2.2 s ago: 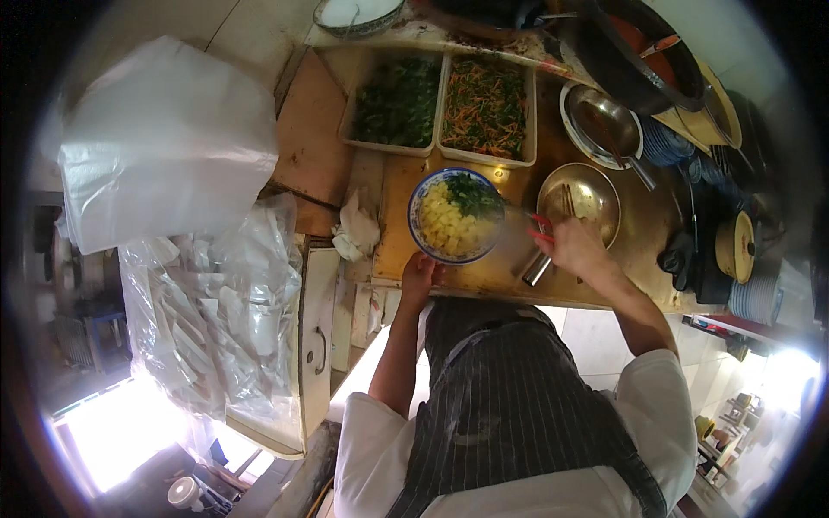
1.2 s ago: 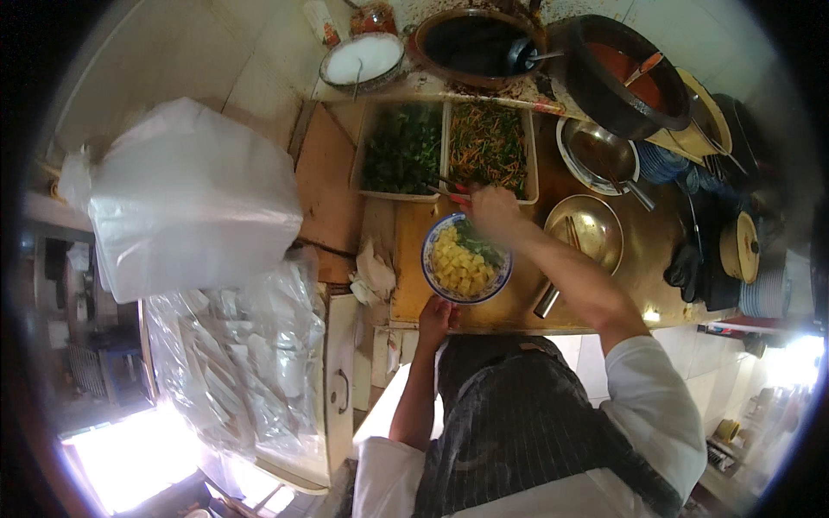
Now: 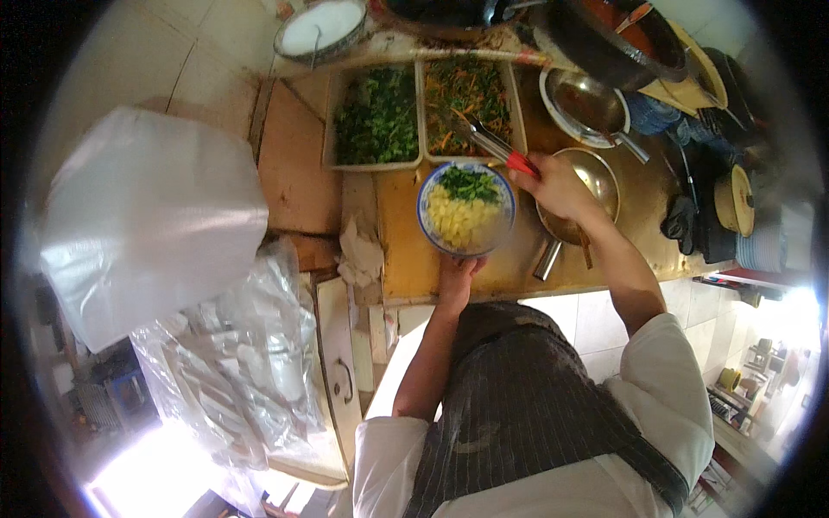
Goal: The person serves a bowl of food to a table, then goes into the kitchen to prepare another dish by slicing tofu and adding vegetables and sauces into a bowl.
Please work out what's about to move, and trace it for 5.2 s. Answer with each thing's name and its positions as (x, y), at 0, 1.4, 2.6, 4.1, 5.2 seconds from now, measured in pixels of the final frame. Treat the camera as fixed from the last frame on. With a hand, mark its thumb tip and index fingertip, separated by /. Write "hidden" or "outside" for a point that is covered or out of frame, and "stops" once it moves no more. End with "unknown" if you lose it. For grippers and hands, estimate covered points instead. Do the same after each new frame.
blue-and-white bowl of food: (466, 208) (468, 210) (467, 210) (495, 232) (530, 241)
red-handled metal tongs: (492, 142) (513, 230) (212, 208) stops
red-handled sauce ladle: hidden hidden hidden (674, 97) (691, 140)
portion of shredded carrots and greens: (444, 124) (452, 216) (447, 221) (477, 261) (505, 269)
left hand: (477, 255)/(462, 231) (426, 181)/(428, 178) (420, 211)/(418, 197) (436, 252)/(453, 229) (466, 260)/(488, 230)
right hand: (515, 174)/(527, 171) (522, 255)/(534, 243) (500, 253)/(498, 244) (712, 85)/(722, 86) (700, 154)/(700, 141)

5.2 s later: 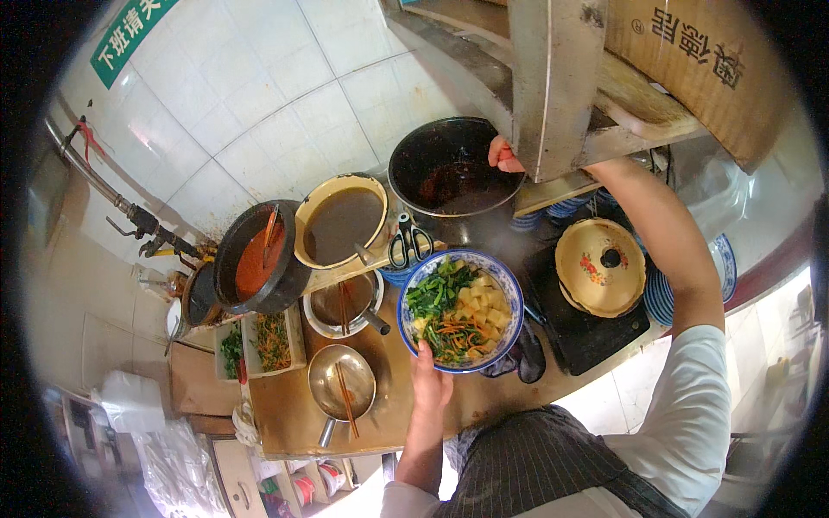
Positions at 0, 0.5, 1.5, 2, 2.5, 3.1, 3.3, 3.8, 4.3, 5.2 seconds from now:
blue-and-white bowl of food: (461, 311) (455, 313) (459, 305) (468, 301) (480, 269) stops
red-handled sauce ladle: (494, 164) (478, 173) (456, 171) (508, 176) (548, 172) (593, 269) (582, 228) (515, 157) (536, 170) (580, 215)
portion of shredded carrots and greens: (455, 338) (449, 340) (457, 336) (462, 329) (478, 298) stops
left hand: (420, 345)/(430, 322) (416, 344)/(422, 323) (418, 339)/(425, 318) (424, 332)/(436, 310) (433, 298)/(444, 280) stops
right hand: (504, 166)/(501, 158) (493, 145)/(491, 152) (458, 167)/(452, 163) (528, 145)/(531, 157) (595, 122)/(587, 137) (622, 307)/(624, 292) (632, 230)/(627, 217) (519, 156)/(510, 150) (535, 167)/(528, 166) (613, 210)/(599, 203)

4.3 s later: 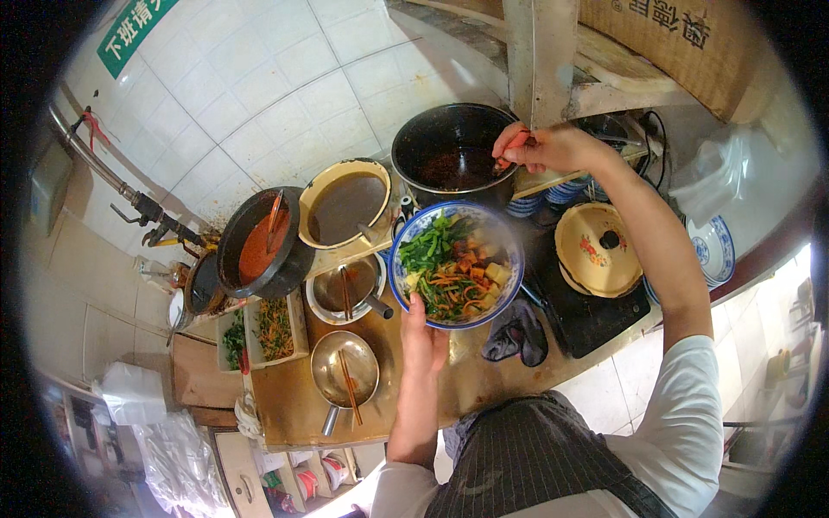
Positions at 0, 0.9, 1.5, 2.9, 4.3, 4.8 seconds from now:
blue-and-white bowl of food: (456, 264) (453, 263) (453, 261) (432, 366) stops
red-handled sauce ladle: (504, 159) (533, 203) (498, 155) (453, 145) stops
steel bowl of dark seasoning: (541, 137) (541, 137) (541, 137) (543, 227) (435, 316) (482, 306)
metal seasoning spoon: hidden hidden hidden (523, 261) (416, 379) (418, 403)
portion of shredded carrots and greens: (449, 293) (449, 290) (451, 292) (429, 384) stops
left hand: (412, 295)/(425, 276) (410, 292)/(422, 275) (411, 296)/(423, 277) (410, 387)/(413, 381) (398, 400)/(404, 415) (415, 423)/(409, 429)
right hand: (505, 155)/(501, 154) (579, 200)/(566, 192) (539, 136)/(530, 144) (576, 264)/(579, 267) (466, 346)/(472, 343) (507, 336)/(509, 336)

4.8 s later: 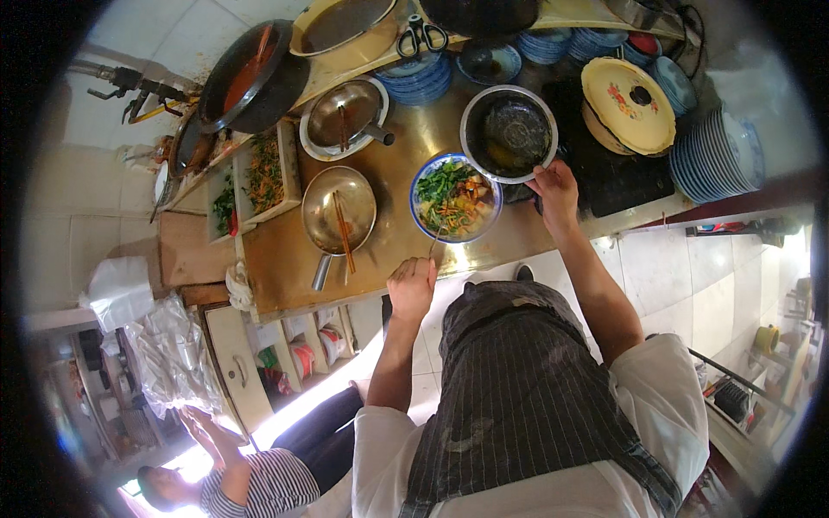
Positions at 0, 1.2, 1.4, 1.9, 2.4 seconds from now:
blue-and-white bowl of food: (456, 198) (456, 198) (456, 198) (435, 203) (492, 215)
steel bowl of dark seasoning: (509, 133) (265, 425) (263, 464) (248, 466) hidden
portion of shredded carrots and greens: (456, 216) (456, 216) (456, 216) (437, 219) (482, 239)
left hand: (433, 262)/(426, 270) (292, 449)/(292, 448) (284, 471)/(282, 464) (265, 481)/(264, 477) (336, 352)/(338, 350)
right hand: (537, 167)/(539, 168) (383, 338)/(379, 338) (449, 278)/(445, 268) (458, 235)/(464, 210) (518, 250)/(522, 225)

